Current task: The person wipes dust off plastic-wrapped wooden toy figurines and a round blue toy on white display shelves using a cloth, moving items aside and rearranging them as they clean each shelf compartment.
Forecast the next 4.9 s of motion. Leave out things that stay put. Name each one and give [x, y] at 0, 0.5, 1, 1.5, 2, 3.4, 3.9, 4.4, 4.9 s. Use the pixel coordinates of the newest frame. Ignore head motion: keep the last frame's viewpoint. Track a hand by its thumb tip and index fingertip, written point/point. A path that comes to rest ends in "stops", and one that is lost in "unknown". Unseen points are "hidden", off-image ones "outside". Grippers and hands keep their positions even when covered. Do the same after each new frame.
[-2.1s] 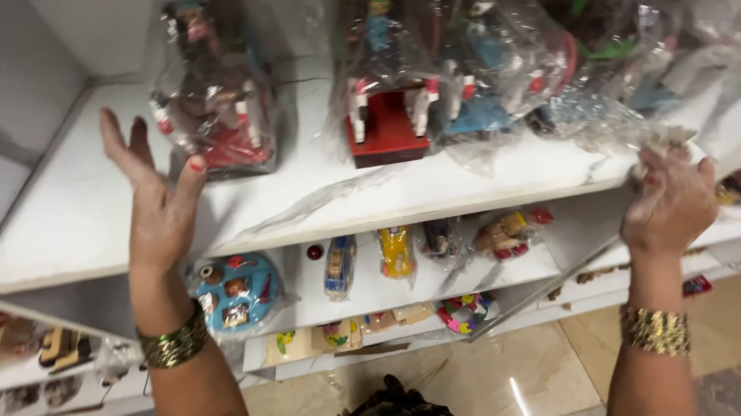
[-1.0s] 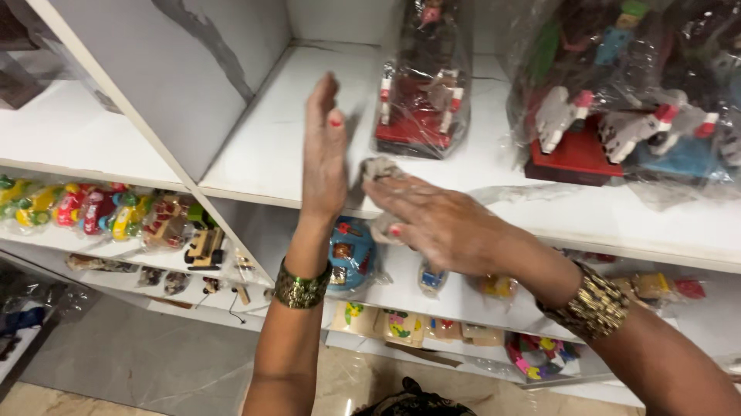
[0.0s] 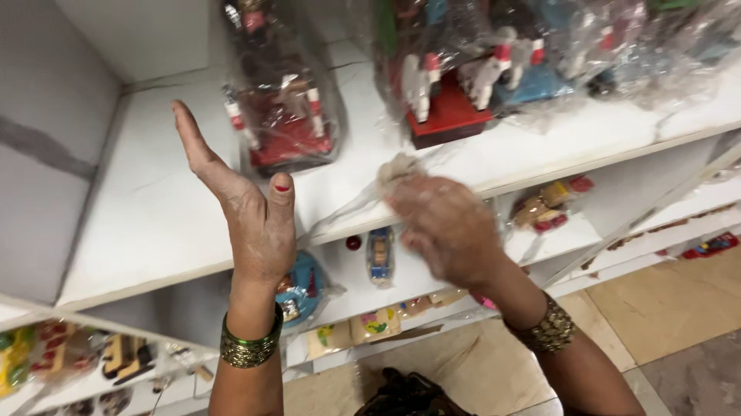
beige dusting cloth: [398, 176] [703, 100] [317, 197] [361, 173] [331, 75] [523, 139] [613, 119] [537, 123] [175, 235]
left hand: [280, 177]/[183, 126] [288, 163]/[199, 121] [261, 155]/[183, 118] [242, 164]/[184, 120] [292, 160]/[223, 108] [310, 162]/[221, 109] [301, 152]/[220, 117] [270, 151]/[215, 107] [205, 190]/[133, 116]
right hand: [409, 233]/[399, 200] [729, 99]/[692, 103] [319, 268]/[317, 228] [368, 214]/[364, 186] [367, 72]/[331, 57] [522, 179]/[521, 159] [610, 157]/[590, 132] [499, 149]/[512, 130] [252, 281]/[249, 268]

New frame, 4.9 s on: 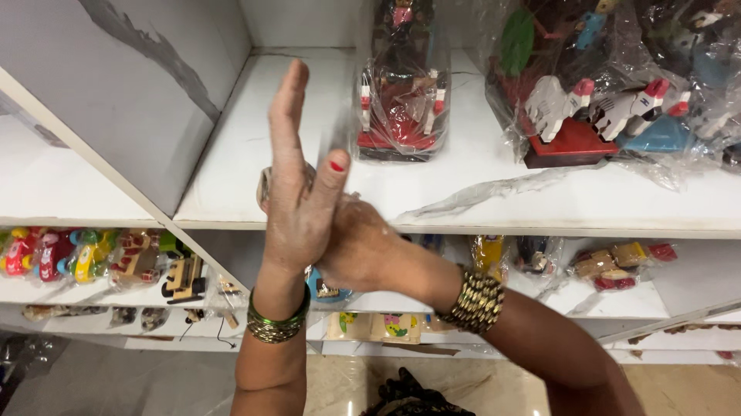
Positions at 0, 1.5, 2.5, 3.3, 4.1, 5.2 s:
beige dusting cloth: [273, 191] [589, 193] [623, 86] [527, 58] outside outside
wrapped red bullock cart with blue wheels: [403, 83] [403, 83] [410, 79] [338, 76] [338, 85] [338, 85]
wrapped red bullock cart with green wheels: [570, 87] [570, 87] [570, 83] [492, 85] [493, 84] [480, 85]
wrapped blue bullock cart with pink-capped driver: [683, 87] [683, 87] [683, 87] [683, 87] [674, 83] [617, 87]
left hand: [345, 159]/[295, 81] [416, 159]/[330, 102] [437, 135]/[374, 53] [373, 143]/[317, 74] [530, 159]/[502, 64] [509, 168]/[484, 73]
right hand: [326, 251]/[324, 238] [561, 238]/[580, 207] [591, 117]/[610, 41] [534, 102]/[518, 77] [710, 71]/[733, 27] outside

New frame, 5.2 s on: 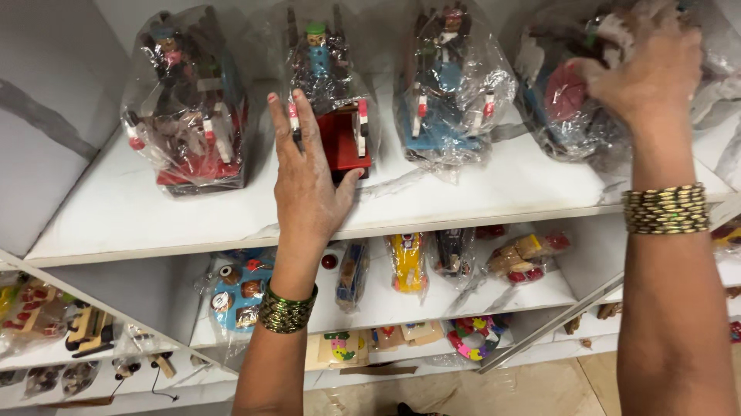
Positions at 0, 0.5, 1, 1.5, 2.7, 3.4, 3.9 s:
beige dusting cloth: [619, 32] [582, 33] outside [662, 174] [409, 198] [363, 79] [321, 84]
wrapped blue bullock cart with green seat and pink wheels: [585, 87] [544, 94] stops
wrapped blue bullock cart with white oxen: [712, 69] [712, 69] [662, 83] [627, 107] stops
left hand: [360, 174]/[290, 91] [359, 173]/[291, 89] [361, 177]/[292, 94] [360, 175]/[293, 93] [361, 167]/[302, 92] [329, 165]/[273, 102] [332, 171]/[275, 109]
right hand: [615, 56]/[630, 26] [591, 31]/[596, 43] [704, 84]/[729, 37] [657, 186]/[652, 188] [398, 238]/[405, 213] [387, 43]/[384, 50] [334, 156]/[310, 112]

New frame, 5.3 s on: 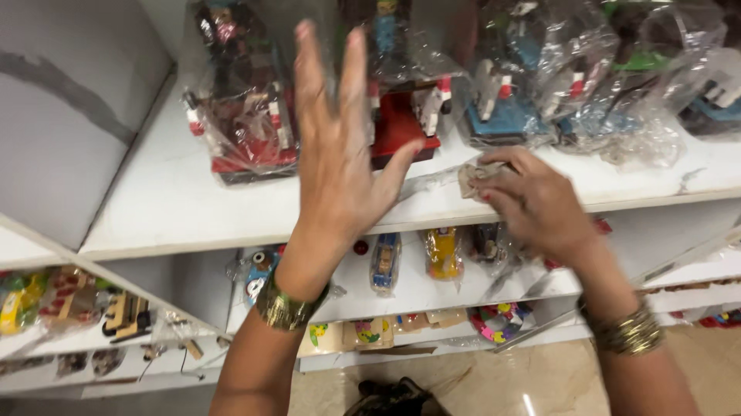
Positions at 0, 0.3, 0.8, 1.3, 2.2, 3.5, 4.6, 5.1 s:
beige dusting cloth: [478, 179] outside [391, 32] hidden hidden [556, 67] [545, 87] [562, 129]
left hand: [418, 146]/[345, 49] [416, 111]/[358, 17] [383, 120]/[358, 66] [384, 124]/[358, 77] [382, 124]/[357, 84] [369, 162]/[359, 154] [528, 187]/[528, 128] [517, 196]/[502, 171]
right hand: [480, 193]/[473, 182] outside [434, 26]/[405, 15] [338, 48]/[328, 37] [424, 34]/[417, 33] [574, 20]/[561, 16] [567, 129]/[533, 83] [605, 141]/[572, 114]

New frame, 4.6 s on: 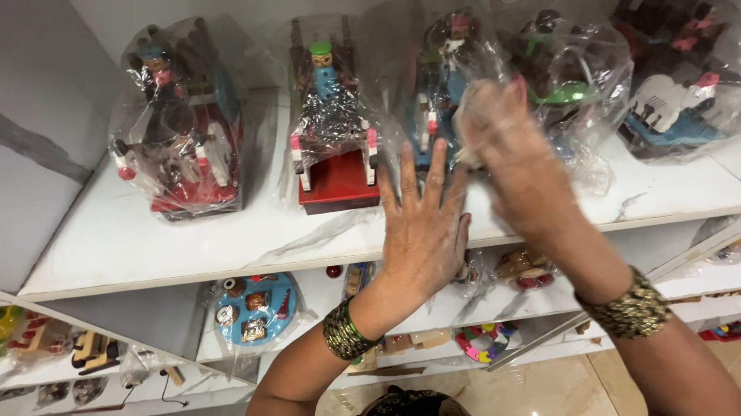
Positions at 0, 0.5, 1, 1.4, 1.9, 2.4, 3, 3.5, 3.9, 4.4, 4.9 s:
beige dusting cloth: [477, 121] [491, 164] [538, 152] [545, 204] [506, 172] [579, 61] [673, 50] [598, 67] [662, 45] [525, 8] [602, 21]
wrapped blue bullock cart with green seat and pink wheels: [562, 92] [562, 92] [562, 92] [562, 92] [562, 92] [562, 92] [562, 92] [558, 141] [550, 133] stops
left hand: [468, 219]/[462, 162] [460, 227]/[447, 202] [457, 228]/[446, 196] [456, 229]/[445, 196] [457, 228]/[446, 196] [545, 173]/[543, 93] [585, 88]/[594, 18] [611, 84]/[563, 58] [612, 43]/[569, 2] [583, 65]/[533, 10] [587, 67]/[561, 40]
right hand: [503, 161]/[464, 118] [534, 175]/[498, 150] [555, 182]/[531, 154] [573, 186]/[548, 195] [527, 202]/[501, 180] [611, 80]/[589, 48] [683, 43]/[664, 34] [635, 91]/[616, 71] [672, 69]/[646, 77] [557, 32]/[531, 21] [608, 58]/[604, 24]

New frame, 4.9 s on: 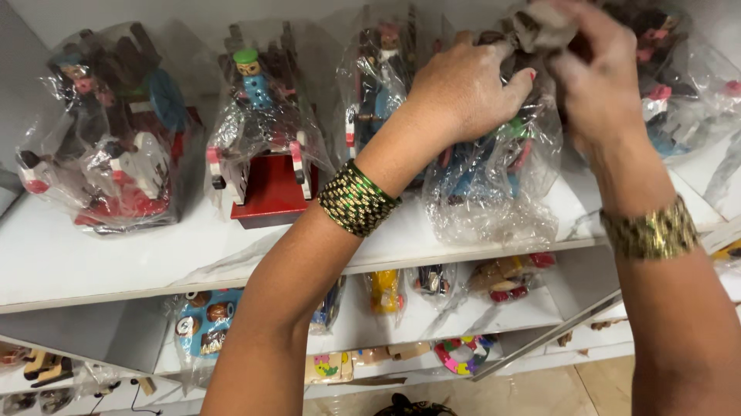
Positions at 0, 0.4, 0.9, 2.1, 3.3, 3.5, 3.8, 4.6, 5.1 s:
beige dusting cloth: [542, 29] [561, 127] [548, 61] [509, 207] [357, 112] [310, 101] [284, 113] [238, 60] [234, 56]
wrapped red bullock cart with blue wheels: [106, 139] [106, 139] [106, 139] [106, 139] [106, 139] [106, 139] [106, 139] [100, 141] [69, 143]
wrapped red bullock cart with green wheels: [262, 134] [262, 134] [262, 134] [262, 134] [270, 134] [278, 147] [240, 147] [219, 148] [225, 141]
wrapped blue bullock cart with green seat and pink wheels: [496, 141] [491, 147] [492, 148] [503, 126] [513, 108] stops
left hand: [528, 76]/[507, 48] [523, 76]/[512, 52] [525, 75]/[513, 52] [470, 227]/[483, 212] [243, 189]/[230, 194] [269, 216]/[255, 220] [289, 221]/[278, 227] [132, 131]/[27, 74] [37, 149]/outside
right hand: [551, 67]/[544, 32] [562, 142]/[571, 120] [523, 80]/[527, 73] [515, 196]/[524, 184] [363, 134]/[341, 106] [277, 156]/[311, 118] [278, 146]/[281, 122] [235, 158]/[231, 68] [237, 132]/[227, 55]

